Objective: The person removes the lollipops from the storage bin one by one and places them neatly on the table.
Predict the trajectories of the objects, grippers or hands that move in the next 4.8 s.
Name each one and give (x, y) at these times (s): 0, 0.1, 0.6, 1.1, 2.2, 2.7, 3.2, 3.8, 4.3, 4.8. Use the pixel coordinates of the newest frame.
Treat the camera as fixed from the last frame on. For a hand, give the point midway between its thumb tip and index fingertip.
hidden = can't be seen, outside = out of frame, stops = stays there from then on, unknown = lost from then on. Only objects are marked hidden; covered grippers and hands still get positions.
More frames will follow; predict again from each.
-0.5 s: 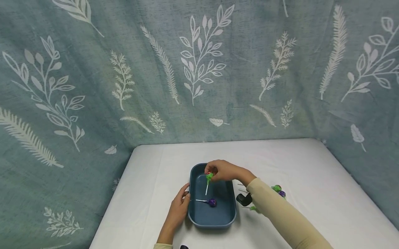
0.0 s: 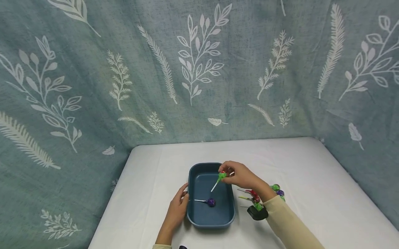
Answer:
green lollipop: (222, 176) (226, 177) (249, 182) (275, 185) (283, 206) stops
right hand: (224, 175) (228, 176) (250, 180) (274, 182) (285, 204) (288, 201) (267, 186) (224, 178) (212, 192) (214, 198)

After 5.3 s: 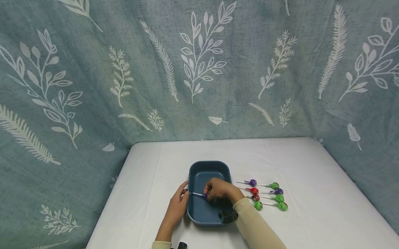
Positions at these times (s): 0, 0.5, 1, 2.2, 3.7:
purple lollipop: (207, 196) (207, 189) (216, 183) (259, 197) (264, 215)
right hand: (212, 195) (212, 190) (220, 182) (260, 193) (267, 212)

